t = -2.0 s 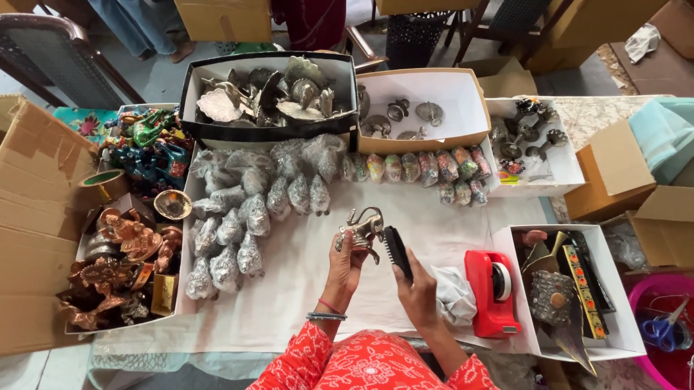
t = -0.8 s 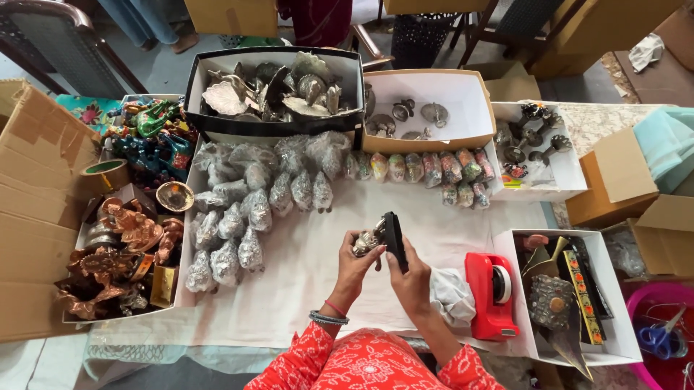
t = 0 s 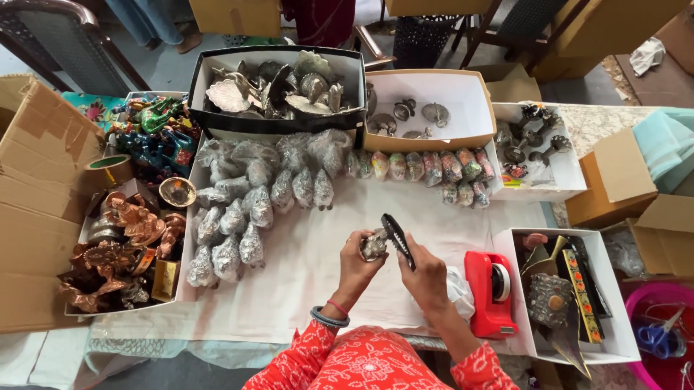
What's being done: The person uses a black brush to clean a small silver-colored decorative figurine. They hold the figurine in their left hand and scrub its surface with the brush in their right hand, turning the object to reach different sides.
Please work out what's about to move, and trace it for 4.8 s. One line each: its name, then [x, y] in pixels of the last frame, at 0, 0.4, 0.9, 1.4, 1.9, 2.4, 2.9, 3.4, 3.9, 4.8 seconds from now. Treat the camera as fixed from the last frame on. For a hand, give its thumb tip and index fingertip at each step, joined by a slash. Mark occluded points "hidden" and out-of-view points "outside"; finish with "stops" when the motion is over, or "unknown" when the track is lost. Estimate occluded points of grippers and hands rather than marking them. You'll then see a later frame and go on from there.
small silver figurine: [373, 245] [378, 248] [389, 261] [383, 248] [361, 250] [365, 247] [370, 245] [367, 246] [369, 254] [365, 257]
black brush: [398, 241] [393, 240] [400, 242] [400, 242] [385, 271] [380, 266] [379, 269] [374, 269] [379, 258] [387, 252]
left hand: [387, 254]/[370, 236] [384, 255]/[378, 242] [395, 265]/[388, 249] [373, 236]/[378, 240] [347, 230]/[370, 236] [352, 227]/[373, 236] [360, 224]/[374, 237] [357, 223]/[373, 237] [360, 228]/[378, 239] [360, 225]/[378, 244]
right hand: [400, 255]/[407, 231] [392, 252]/[398, 229] [403, 254]/[404, 234] [407, 255]/[404, 247] [390, 287]/[396, 266] [381, 278]/[390, 257] [386, 283]/[388, 260] [385, 284]/[384, 260] [386, 269]/[389, 249] [394, 267]/[397, 247]

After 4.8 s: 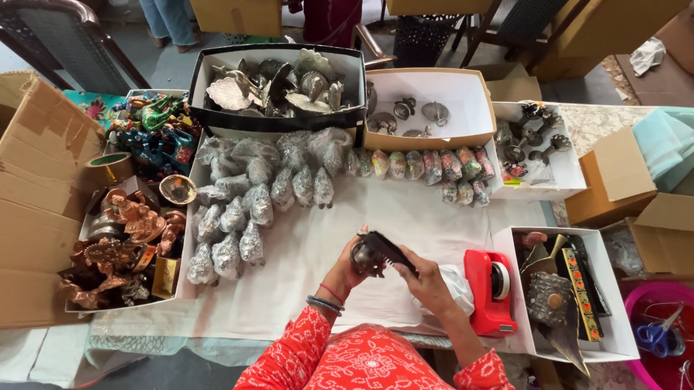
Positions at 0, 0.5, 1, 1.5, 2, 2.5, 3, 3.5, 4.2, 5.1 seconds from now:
small silver figurine: [367, 256] [361, 249] [366, 253] [367, 251] [362, 240] [365, 241] [362, 239] [358, 238] [362, 236] [368, 234]
black brush: [389, 251] [382, 265] [390, 248] [388, 246] [387, 250] [373, 257] [386, 252] [391, 254] [392, 264] [384, 255]
left hand: [362, 224]/[380, 243] [350, 226]/[366, 240] [355, 225]/[380, 239] [353, 226]/[376, 240] [341, 226]/[359, 226] [350, 226]/[370, 236] [348, 226]/[342, 234] [364, 230]/[350, 228] [342, 224]/[340, 227] [344, 221]/[352, 227]
right hand: [396, 267]/[399, 246] [388, 278]/[392, 256] [393, 261]/[399, 244] [391, 257]/[397, 238] [387, 265]/[397, 246] [391, 267]/[387, 249] [395, 268]/[400, 248] [390, 266]/[399, 249] [397, 280]/[402, 261] [390, 269]/[395, 249]

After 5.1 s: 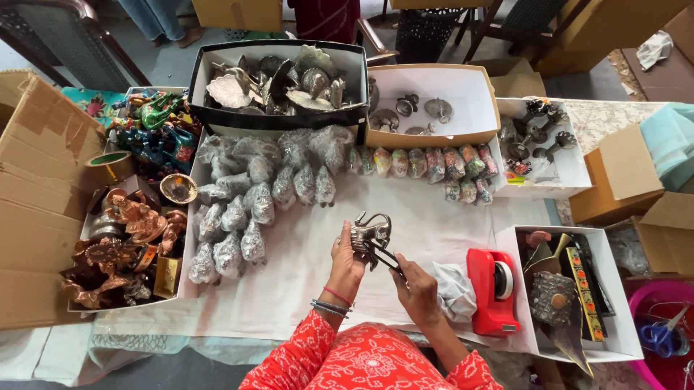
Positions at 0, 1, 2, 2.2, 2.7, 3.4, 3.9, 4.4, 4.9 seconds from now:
black brush: [385, 257] [389, 250] [391, 246] [387, 248] [407, 256] [389, 255] [385, 250] [391, 260] [391, 250]
left hand: [345, 222]/[352, 228] [339, 227]/[357, 227] [366, 229]/[362, 228] [366, 229]/[360, 229] [339, 226]/[357, 228] [358, 233]/[367, 244] [359, 233]/[369, 243] [357, 233]/[364, 236] [361, 237]/[360, 244]
right hand: [391, 271]/[396, 251] [381, 266]/[401, 240] [396, 261]/[402, 236] [389, 265]/[398, 240] [409, 270]/[419, 250] [394, 268]/[399, 250] [389, 263]/[395, 247] [392, 273]/[400, 259] [391, 261]/[399, 244]

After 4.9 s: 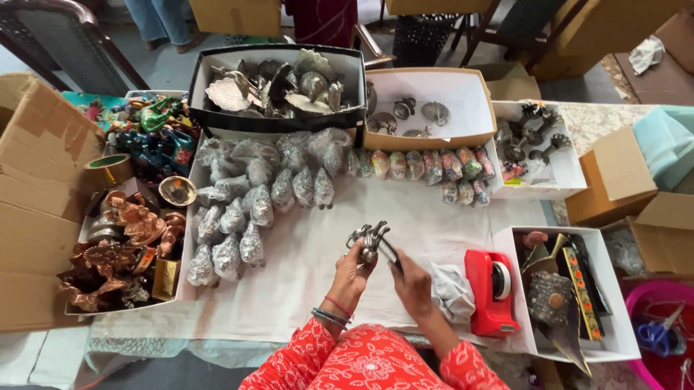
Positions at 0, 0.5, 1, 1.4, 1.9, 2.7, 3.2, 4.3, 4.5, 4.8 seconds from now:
small silver figurine: [369, 241] [371, 244] [368, 238] [370, 227] [381, 239] [384, 238] [375, 229] [370, 230] [376, 230] [376, 226]
black brush: [390, 252] [398, 238] [415, 241] [410, 254] [400, 255] [378, 250] [380, 251] [378, 222] [391, 252] [393, 246]
left hand: [359, 239]/[359, 246] [362, 240]/[367, 241] [369, 237]/[364, 240] [372, 244]/[362, 223] [383, 249]/[378, 231] [380, 250]/[379, 231] [373, 239]/[373, 231] [376, 239]/[368, 231] stops
right hand: [390, 264]/[398, 247] [402, 248]/[410, 237] [409, 252]/[414, 249] [405, 268]/[410, 266] [396, 265]/[396, 265] [377, 266]/[389, 249] [380, 266]/[389, 248] [379, 234]/[387, 211] [391, 269]/[398, 246] [396, 257]/[400, 254]

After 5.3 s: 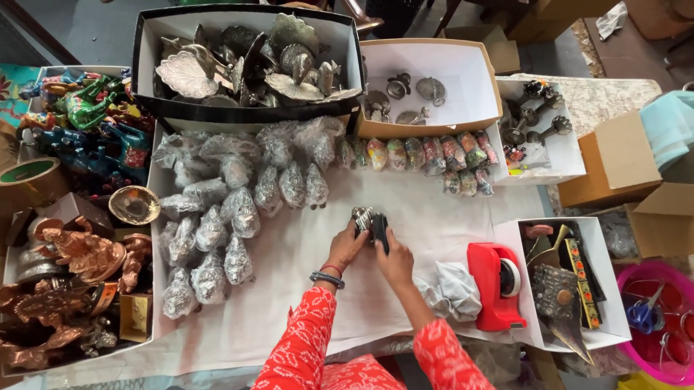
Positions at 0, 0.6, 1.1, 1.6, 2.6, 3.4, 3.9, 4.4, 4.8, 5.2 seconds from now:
black brush: [381, 232] [381, 229] [380, 241] [365, 216] [376, 204] [387, 239] [389, 243] [389, 245] [375, 221] [363, 203]
right hand: [377, 240]/[388, 227] [378, 241]/[388, 223] [376, 256]/[385, 234] [372, 230]/[372, 207] [379, 214]/[382, 195] [386, 253]/[394, 230] [387, 257]/[394, 234] [391, 259]/[395, 236] [381, 239]/[380, 216] [373, 222]/[369, 195]

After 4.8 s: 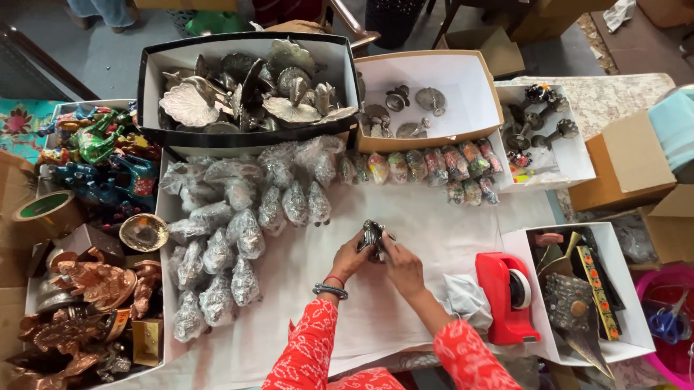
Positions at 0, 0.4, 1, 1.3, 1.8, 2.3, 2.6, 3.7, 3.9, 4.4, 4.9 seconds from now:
small silver figurine: [373, 239] [367, 241] [358, 239] [374, 233] [375, 236] stops
black brush: [378, 236] [366, 218] [359, 218] [371, 244] [382, 254] [390, 244] [392, 254] [383, 257] [375, 257] [365, 258] [386, 233]
left hand: [373, 246]/[365, 227] [372, 245]/[360, 229] [369, 246]/[352, 229] [372, 242]/[366, 241] [372, 246]/[361, 238] [373, 245]/[360, 240] [372, 245]/[360, 241] [359, 232]/[359, 237] [353, 227]/[362, 245] [348, 225]/[363, 237] [367, 232]/[366, 238]
right hand: [386, 254]/[383, 231] [377, 237]/[372, 209] [369, 239]/[364, 213] [381, 261]/[377, 239] [385, 269]/[388, 244] [388, 257]/[397, 235] [389, 265]/[397, 243] [398, 272]/[390, 250] [381, 274]/[382, 249] [366, 275]/[373, 249] [384, 244]/[395, 224]

